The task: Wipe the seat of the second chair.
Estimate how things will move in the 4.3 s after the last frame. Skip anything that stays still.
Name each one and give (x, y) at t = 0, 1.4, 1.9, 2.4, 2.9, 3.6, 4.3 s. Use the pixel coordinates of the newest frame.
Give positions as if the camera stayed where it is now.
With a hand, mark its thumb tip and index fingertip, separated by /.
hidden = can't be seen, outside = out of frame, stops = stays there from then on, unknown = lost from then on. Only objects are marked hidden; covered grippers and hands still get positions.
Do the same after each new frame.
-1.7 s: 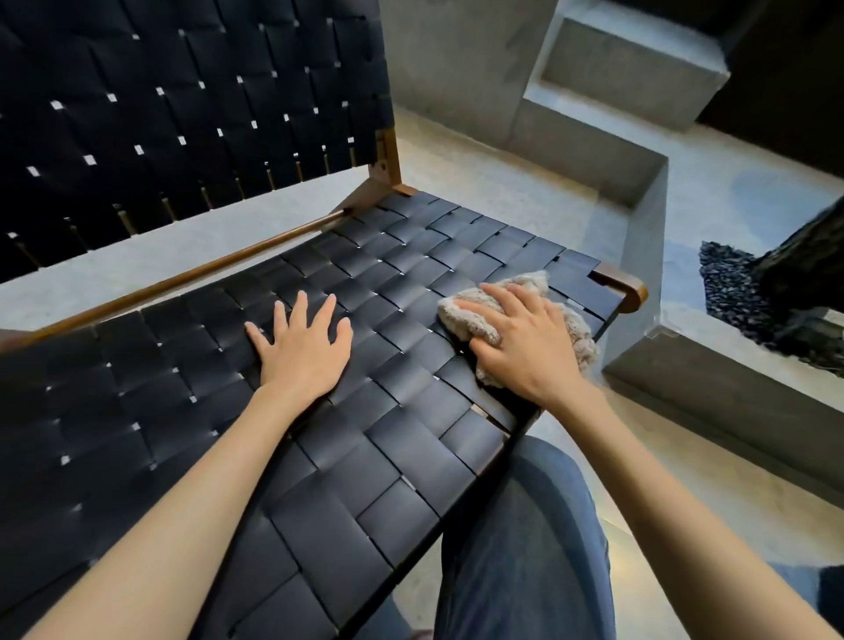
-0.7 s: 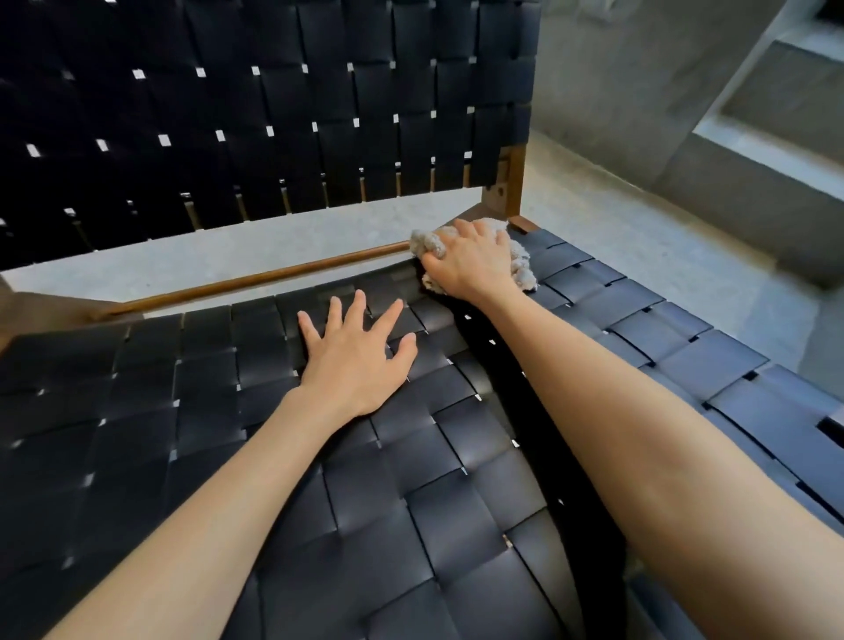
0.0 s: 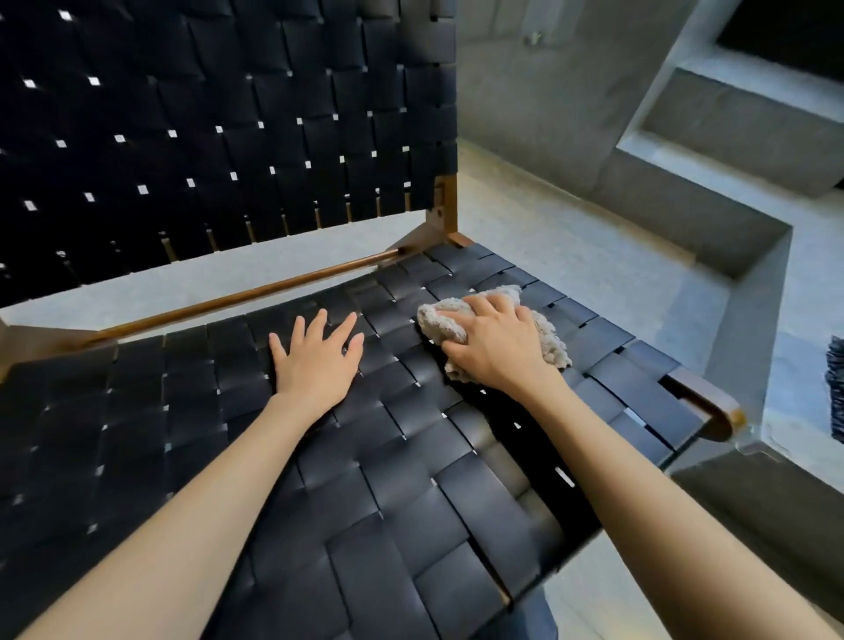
fluffy grey cleaning cloth: (491, 333) (560, 310) (476, 258) (512, 283) (692, 382) (632, 464) outside
left hand: (357, 333)/(352, 309) (452, 363)/(446, 328) (446, 359)/(440, 322) (441, 358)/(437, 325) (427, 379)/(422, 341) (388, 443)/(400, 394) (224, 615)/(280, 521)
right hand: (442, 340)/(438, 310) (508, 301)/(508, 269) (435, 252)/(443, 240) (473, 279)/(473, 263) (654, 353)/(664, 359) (597, 457)/(620, 431) outside/(403, 620)

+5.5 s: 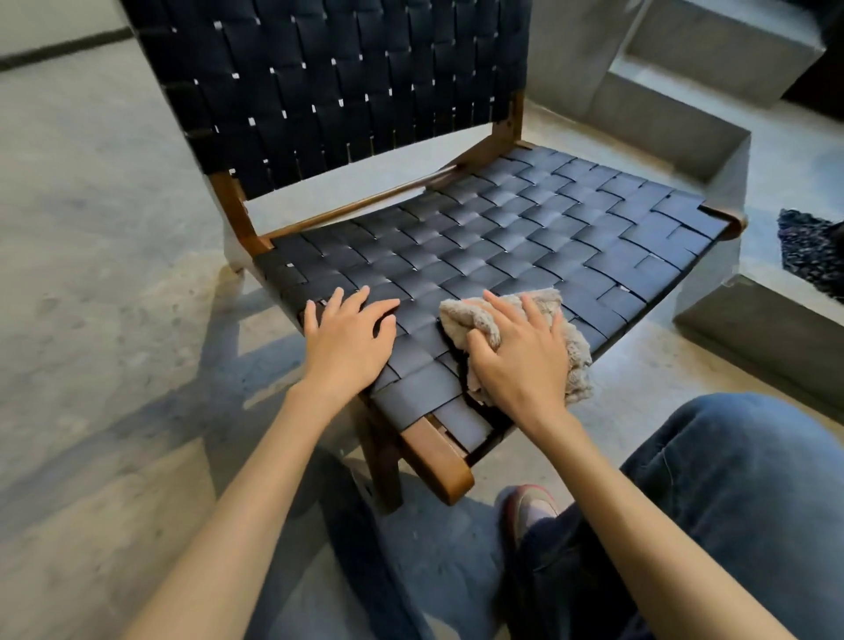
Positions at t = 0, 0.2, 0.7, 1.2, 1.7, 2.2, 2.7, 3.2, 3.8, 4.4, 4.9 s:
fluffy grey cleaning cloth: (514, 338) (513, 338) (509, 336) (598, 325) (501, 412) (499, 506) (469, 515) (411, 470) (395, 463) (395, 484) (422, 443)
left hand: (391, 311)/(395, 293) (407, 312)/(405, 290) (409, 309)/(405, 289) (474, 357)/(451, 330) (449, 476)/(407, 426) (456, 543)/(443, 501) (454, 511)/(428, 486) (371, 467)/(341, 469) (388, 461)/(364, 447) (397, 499)/(367, 489) (434, 463)/(410, 444)
right hand: (474, 328)/(472, 296) (484, 324)/(478, 294) (466, 323)/(466, 290) (575, 328)/(560, 305) (475, 467)/(452, 412) (505, 544)/(496, 512) (496, 491)/(480, 423) (437, 432)/(438, 431) (416, 448)/(404, 428) (416, 496)/(410, 472) (450, 414)/(451, 416)

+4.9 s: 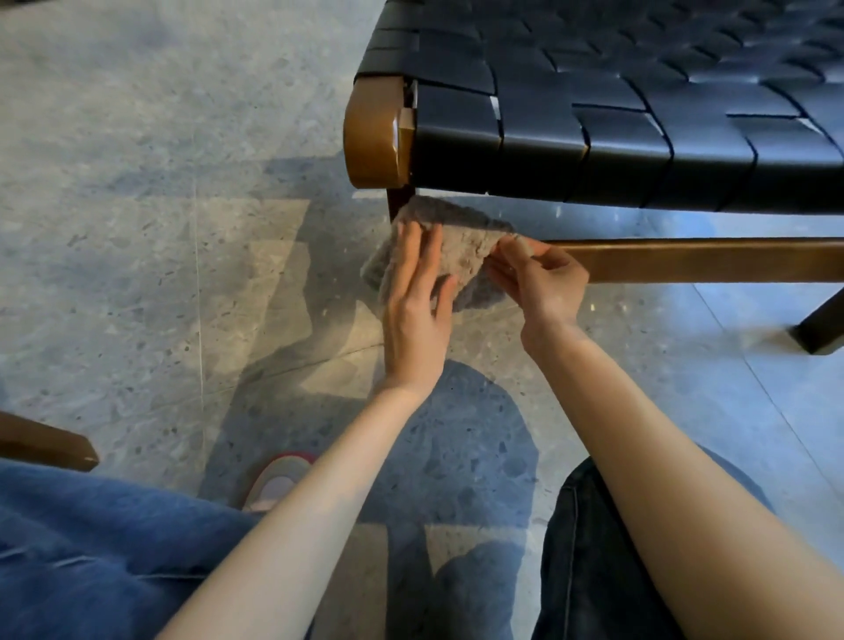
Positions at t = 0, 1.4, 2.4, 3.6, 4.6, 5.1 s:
fluffy grey cleaning cloth: (446, 248) (761, 263) outside outside outside outside
left hand: (447, 278)/(426, 228) (721, 274)/(728, 240) (816, 280)/outside outside outside outside
right hand: (502, 243)/(503, 248) outside outside outside outside outside

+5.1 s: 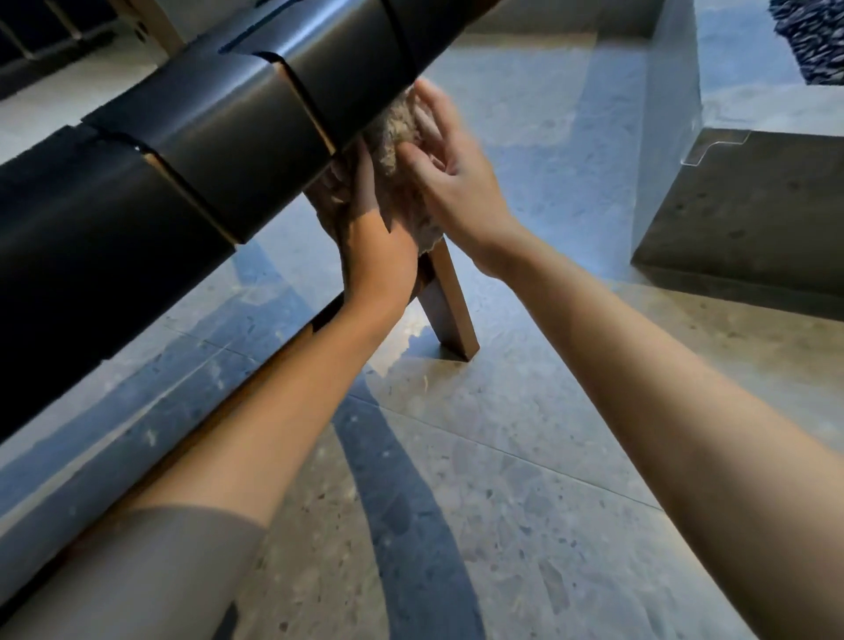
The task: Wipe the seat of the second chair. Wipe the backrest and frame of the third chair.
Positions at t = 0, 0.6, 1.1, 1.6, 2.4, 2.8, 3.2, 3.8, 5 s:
fluffy grey cleaning cloth: (400, 152) (404, 239) (434, 272) (490, 292) (426, 334) (431, 313) (422, 329) (468, 351) hidden
left hand: (398, 198)/(358, 135) (412, 303)/(418, 226) (385, 307)/(397, 268) (350, 278)/(340, 257) (362, 291)/(351, 262) (360, 299)/(350, 252) (361, 298)/(352, 252) (359, 324)/(358, 261) unknown
right hand: (409, 155)/(413, 91) (457, 271)/(436, 228) (486, 282)/(492, 229) (469, 279)/(488, 219) (434, 320)/(442, 282) (408, 293)/(433, 247) (428, 317)/(442, 277) (497, 348)/(485, 309) unknown

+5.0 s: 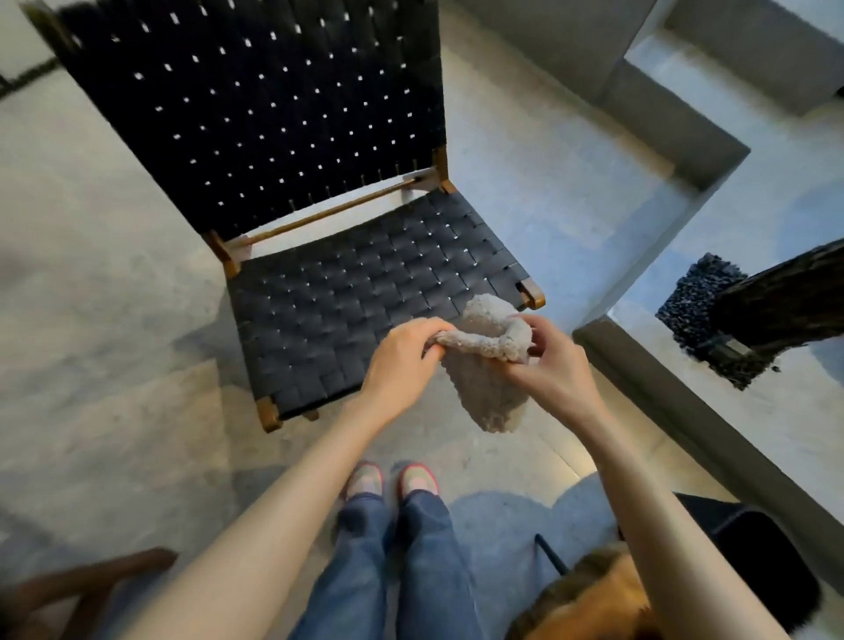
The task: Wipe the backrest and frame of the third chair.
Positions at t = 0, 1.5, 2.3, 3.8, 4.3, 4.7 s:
fluffy grey cleaning cloth: (485, 356) outside outside (170, 201) (205, 255) (176, 283)
left hand: (439, 343)/(459, 337) outside outside (172, 198)/(172, 190) (207, 248)/(205, 240) (183, 275)/(184, 267)
right hand: (493, 357)/(502, 323) outside outside (169, 198)/(180, 192) (208, 259)/(216, 253) (185, 289)/(181, 287)

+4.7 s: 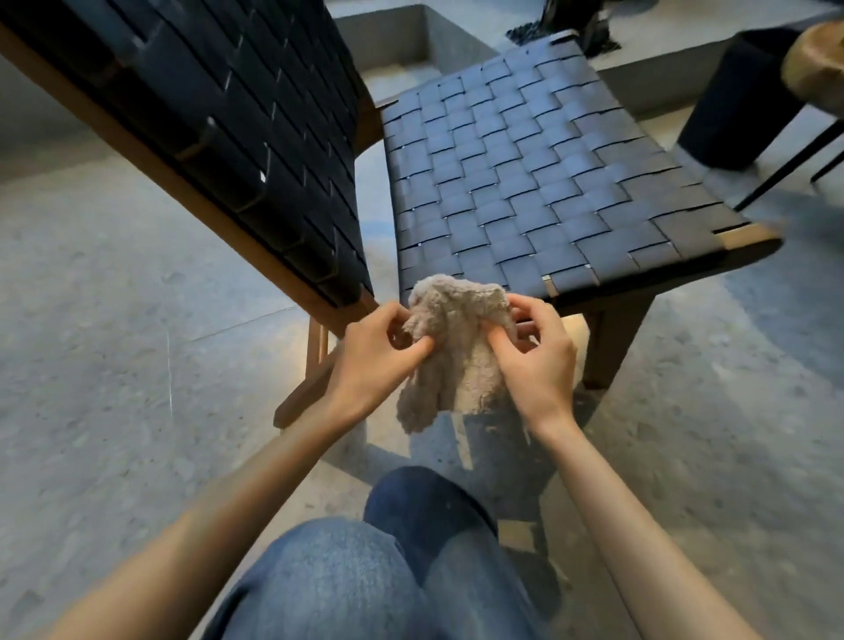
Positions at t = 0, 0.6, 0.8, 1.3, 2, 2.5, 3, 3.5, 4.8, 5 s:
fluffy grey cleaning cloth: (455, 346) (727, 250) (699, 240) (681, 243) (646, 250) (506, 299) (577, 279) (522, 295) (647, 360) (641, 355)
left hand: (438, 334)/(422, 329) (599, 287)/(608, 240) (565, 305)/(581, 248) (566, 305)/(580, 247) (544, 282)/(563, 254) (451, 293)/(456, 244) (539, 327)/(562, 266) (465, 326)/(496, 280) (566, 361)/(613, 339) (555, 369)/(602, 348)
right hand: (485, 316)/(497, 296) (795, 242)/(843, 224) (718, 210)/(804, 205) (691, 222)/(778, 215) (656, 259)/(683, 233) (505, 300)/(530, 285) (602, 309)/(623, 255) (531, 321)/(533, 279) (694, 372)/(687, 342) (687, 369)/(680, 338)

